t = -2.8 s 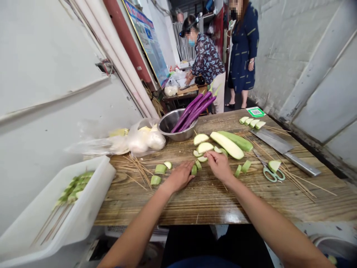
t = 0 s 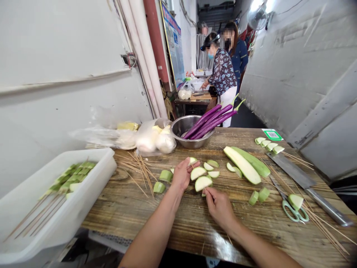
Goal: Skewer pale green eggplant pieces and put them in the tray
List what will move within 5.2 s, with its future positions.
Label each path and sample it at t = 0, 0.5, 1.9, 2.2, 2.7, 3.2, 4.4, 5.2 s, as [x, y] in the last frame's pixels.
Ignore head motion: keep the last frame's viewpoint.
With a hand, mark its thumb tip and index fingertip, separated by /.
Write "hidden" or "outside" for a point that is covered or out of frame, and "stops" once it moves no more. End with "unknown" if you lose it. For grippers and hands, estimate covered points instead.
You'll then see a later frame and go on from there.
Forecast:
bamboo skewer with pale green eggplant slices: [203, 182] [204, 183] [207, 173] [209, 174] [207, 172] [203, 178] [199, 183] [201, 181]
pale green eggplant slice: [192, 161] [195, 162] [201, 156] [201, 155] [198, 154] [192, 156] [186, 162] [193, 165]
left hand: [191, 158]/[192, 160] [194, 160]/[195, 162] [206, 166]/[210, 167] [208, 168]/[211, 169] [205, 166]/[208, 168] [193, 157]/[197, 159] [183, 156]/[187, 158] [192, 160]/[195, 162]
right hand: [207, 192]/[202, 198] [207, 192]/[203, 198] [210, 182]/[206, 186] [210, 181]/[206, 185] [208, 183]/[203, 188] [205, 187]/[202, 194] [203, 192]/[201, 200] [204, 190]/[201, 197]

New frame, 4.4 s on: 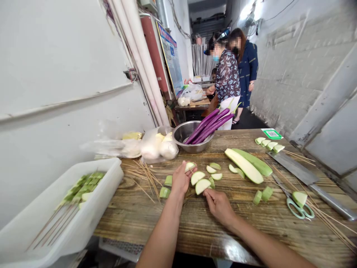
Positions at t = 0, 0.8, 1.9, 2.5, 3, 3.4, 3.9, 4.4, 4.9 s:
bamboo skewer with pale green eggplant slices: [202, 185] [205, 184] [231, 161] [230, 161] [229, 161] [215, 169] [204, 183] stops
pale green eggplant slice: [189, 166] [196, 169] [222, 145] [220, 146] [218, 145] [203, 155] [192, 171] [191, 173] [191, 175]
pale green eggplant slice: [217, 176] [217, 176] [217, 176] [217, 176] [203, 168] [193, 162] [183, 162] [185, 165] [186, 162]
pale green eggplant slice: hidden hidden [208, 188] [190, 181] [192, 181] [192, 181] [192, 181] [192, 181] hidden
left hand: [186, 160]/[190, 162] [195, 163]/[197, 165] [213, 194]/[208, 186] [218, 187]/[215, 173] [222, 177]/[222, 176] [191, 157]/[195, 162] [182, 158]/[184, 160] [185, 160]/[185, 161] [184, 160]/[187, 159]
right hand: [207, 194]/[205, 202] [208, 192]/[206, 200] [235, 167]/[234, 170] [234, 167]/[232, 170] [233, 167]/[231, 171] [220, 177]/[218, 183] [210, 191]/[211, 199] [209, 192]/[210, 201] [208, 193]/[210, 203]

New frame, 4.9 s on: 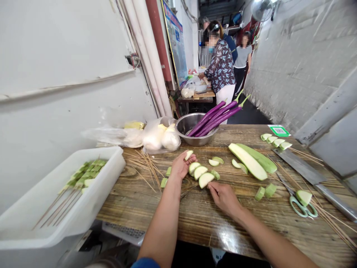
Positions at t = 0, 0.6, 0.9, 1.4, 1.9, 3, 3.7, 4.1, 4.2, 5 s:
pale green eggplant slice: [194, 167] [194, 167] [194, 167] [195, 167] [196, 167] [197, 166] [198, 166] [199, 166] [199, 166] [200, 161]
pale green eggplant slice: [189, 155] [188, 155] [190, 155] [189, 155] [190, 156] [192, 156] [194, 158] [196, 159] [196, 158] [197, 154]
left hand: [187, 153]/[190, 152] [188, 154]/[186, 153] [190, 155]/[190, 154] [189, 156]/[190, 154] [189, 156]/[190, 154] [190, 155]/[190, 155] [194, 156]/[193, 156] [195, 157]/[195, 157] [196, 157]/[195, 157] [190, 151]/[195, 151]

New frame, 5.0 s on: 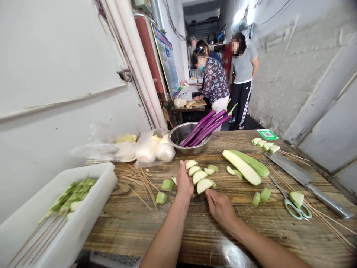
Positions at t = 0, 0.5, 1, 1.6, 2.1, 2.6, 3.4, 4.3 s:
bamboo skewer with pale green eggplant slices: [204, 185] [206, 182] [205, 182] [205, 184] [205, 182] [203, 186] [209, 175] [210, 175]
pale green eggplant slice: [194, 170] [195, 165] [198, 166] [197, 167] [195, 166] [192, 171] [201, 160] [201, 160]
pale green eggplant slice: [191, 164] [192, 158] [193, 159] [192, 161] [192, 160] [189, 164] [199, 153] [198, 154]
left hand: [184, 162]/[189, 161] [186, 161]/[195, 159] [196, 163]/[199, 162] [196, 164]/[199, 163] [188, 161]/[197, 161] [187, 162]/[191, 163] [208, 170]/[214, 172] [208, 170]/[214, 172]
right hand: [209, 194]/[206, 200] [210, 192]/[205, 193] [209, 191]/[206, 195] [209, 192]/[206, 199] [209, 192]/[206, 198] [208, 195]/[205, 200] [212, 187]/[207, 186] [213, 187]/[208, 188]

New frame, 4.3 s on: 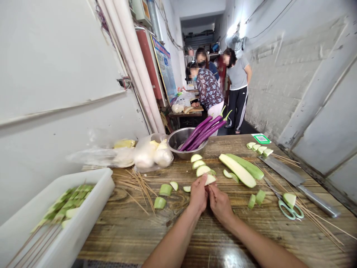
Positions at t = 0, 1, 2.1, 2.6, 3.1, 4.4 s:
bamboo skewer with pale green eggplant slices: [208, 179] [204, 183] [202, 187] [201, 187] [202, 187] [198, 188]
pale green eggplant slice: [199, 164] [194, 169] [193, 172] [193, 172] [193, 172] [188, 174]
pale green eggplant slice: [196, 158] [190, 163] [187, 166] [187, 166] [187, 166] [185, 168]
left hand: [205, 174]/[211, 175] [195, 168]/[201, 169] [191, 168]/[194, 168] [191, 168]/[195, 169] [192, 168]/[196, 169] [180, 164]/[187, 165]
right hand: [211, 190]/[206, 191] [208, 194]/[204, 198] [207, 197]/[203, 201] stops

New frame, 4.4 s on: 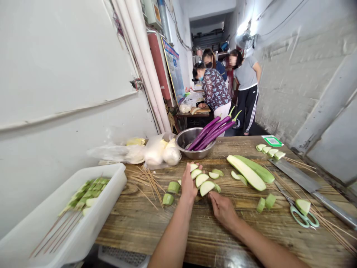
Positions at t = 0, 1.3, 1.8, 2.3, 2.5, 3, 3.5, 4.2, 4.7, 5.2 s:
bamboo skewer with pale green eggplant slices: [206, 188] [75, 201] [80, 200] [85, 198] stops
pale green eggplant slice: [196, 173] [78, 184] [85, 184] [91, 184] stops
pale green eggplant slice: [193, 167] [80, 177] [87, 178] [93, 179] stops
bamboo skewer with pale green eggplant slices: [303, 206] [303, 206] [303, 206] [303, 206] [303, 206] [303, 206] [302, 199] [248, 182] [235, 176] [212, 192]
pale green eggplant slice: [218, 172] [218, 172] [218, 172] [218, 172] [218, 172] [218, 172] [218, 172] [220, 172] [211, 165] [195, 167]
left hand: [188, 163]/[195, 164] [81, 182]/[84, 183] unknown

